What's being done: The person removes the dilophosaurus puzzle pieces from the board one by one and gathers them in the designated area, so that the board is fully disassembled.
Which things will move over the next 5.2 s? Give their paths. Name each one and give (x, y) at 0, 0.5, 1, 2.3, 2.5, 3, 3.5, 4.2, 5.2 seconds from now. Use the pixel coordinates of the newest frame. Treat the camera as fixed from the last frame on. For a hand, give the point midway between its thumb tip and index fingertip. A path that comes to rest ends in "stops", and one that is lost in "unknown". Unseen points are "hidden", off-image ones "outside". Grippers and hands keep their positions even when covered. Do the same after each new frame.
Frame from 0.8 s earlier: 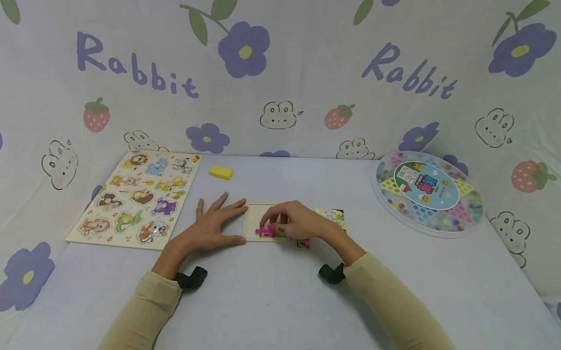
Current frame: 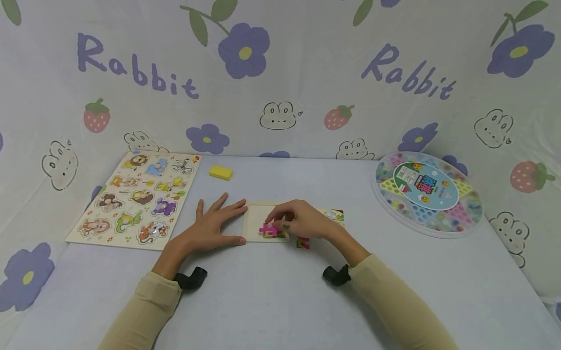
pink jigsaw puzzle piece: (269, 230) (284, 229) (310, 233) (320, 244) stops
right hand: (276, 220) (292, 220) (313, 225) (322, 233) (322, 234) (323, 231) (310, 221) (287, 221) (286, 224)

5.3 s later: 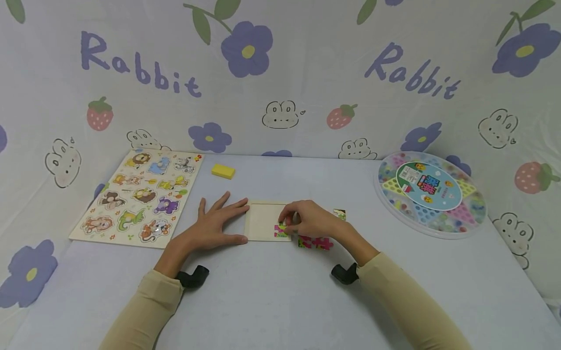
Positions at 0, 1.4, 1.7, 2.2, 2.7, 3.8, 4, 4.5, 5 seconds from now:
green and pink corner puzzle piece: (281, 230) (281, 230) (282, 230) (290, 230) (309, 235) (342, 246) stops
right hand: (287, 223) (288, 220) (289, 219) (298, 219) (314, 224) (344, 235) stops

